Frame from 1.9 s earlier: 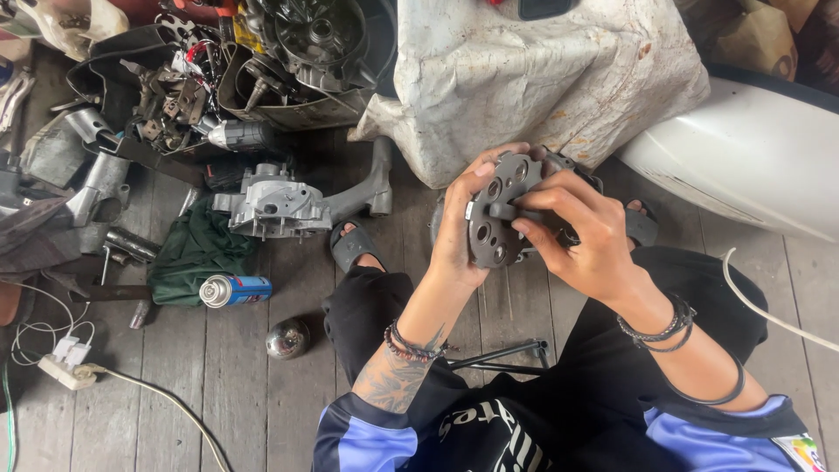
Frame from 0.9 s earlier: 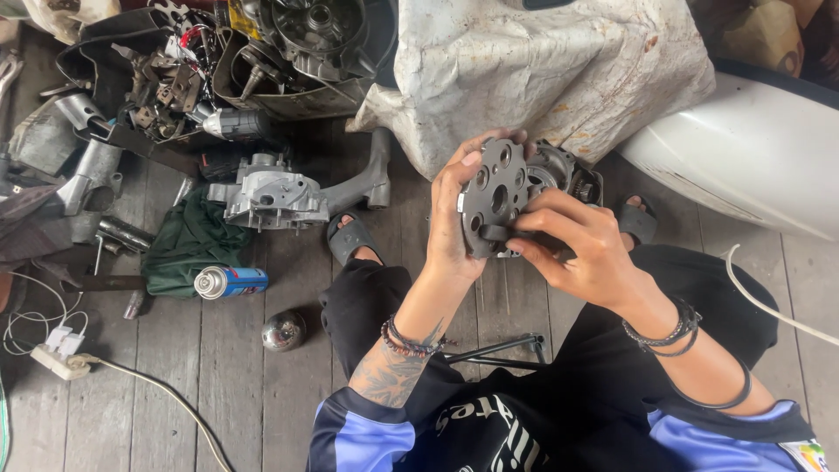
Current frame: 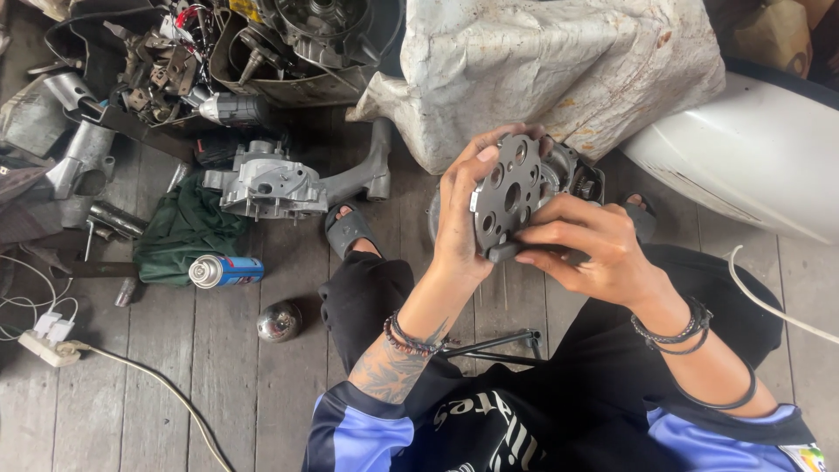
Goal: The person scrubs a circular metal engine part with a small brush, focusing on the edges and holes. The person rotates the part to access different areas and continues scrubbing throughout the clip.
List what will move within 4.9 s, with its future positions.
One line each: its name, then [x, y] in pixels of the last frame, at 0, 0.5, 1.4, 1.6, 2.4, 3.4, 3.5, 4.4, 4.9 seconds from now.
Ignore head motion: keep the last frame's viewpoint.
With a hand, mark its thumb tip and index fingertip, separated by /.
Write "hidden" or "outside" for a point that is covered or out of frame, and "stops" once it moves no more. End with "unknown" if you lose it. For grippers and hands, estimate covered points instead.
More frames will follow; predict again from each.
left hand: [493, 152]/[526, 128] [486, 147]/[514, 127] [485, 147]/[512, 129] [484, 150]/[509, 131] [487, 150]/[512, 131] [487, 150]/[511, 130] [485, 149]/[511, 129] [499, 150]/[519, 131] [517, 157]/[530, 134]

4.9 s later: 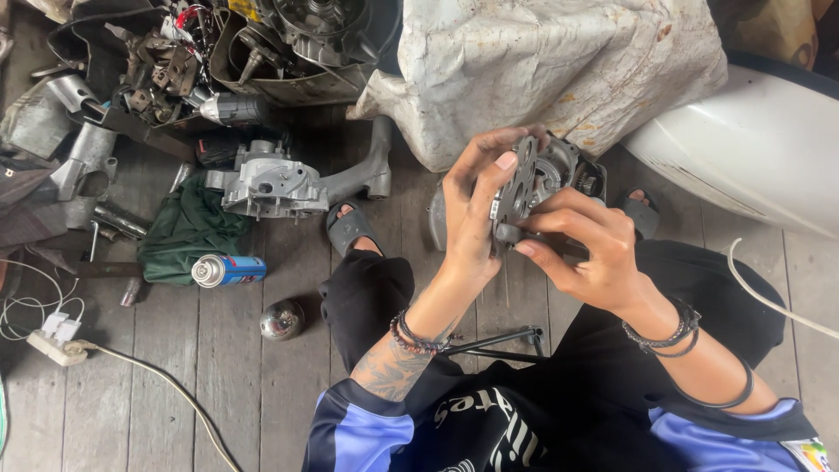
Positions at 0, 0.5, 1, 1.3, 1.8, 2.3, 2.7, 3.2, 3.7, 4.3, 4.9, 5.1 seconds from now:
small dark scrubbing brush: [518, 235] [522, 223] [522, 222] [529, 210] [522, 222] [532, 206] [532, 209] [529, 210] [526, 211] [523, 217] [522, 215] [530, 209]
left hand: [511, 155]/[525, 132] [513, 155]/[530, 132] [512, 153]/[532, 134] [517, 152]/[535, 132] [521, 153]/[537, 135] [520, 153]/[537, 134] [524, 156]/[541, 137] [523, 155]/[539, 135] [521, 157]/[538, 136] [520, 156]/[540, 138] stops
right hand: [515, 237]/[519, 231] [518, 225]/[524, 220] [517, 221]/[523, 217] [526, 212]/[529, 211] [518, 223]/[526, 221] [524, 212]/[534, 211] [526, 212]/[533, 215] [523, 215]/[530, 215] [523, 213]/[529, 212] [519, 215]/[523, 211] [519, 214]/[523, 207] [527, 208]/[528, 196]

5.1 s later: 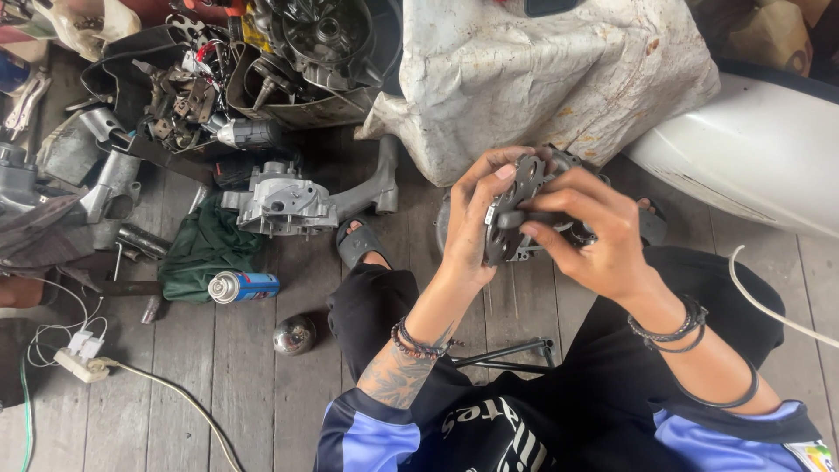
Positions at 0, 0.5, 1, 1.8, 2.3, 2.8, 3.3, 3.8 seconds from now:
small dark scrubbing brush: [523, 218] [533, 210] [536, 202] [522, 216] [520, 218] stops
right hand: [520, 217]/[521, 205] [537, 205]/[538, 192] [537, 201]/[538, 189] [518, 223]/[524, 210] [519, 223]/[522, 213] [518, 221]/[521, 215] [519, 223]/[523, 214] [516, 228]/[527, 223]

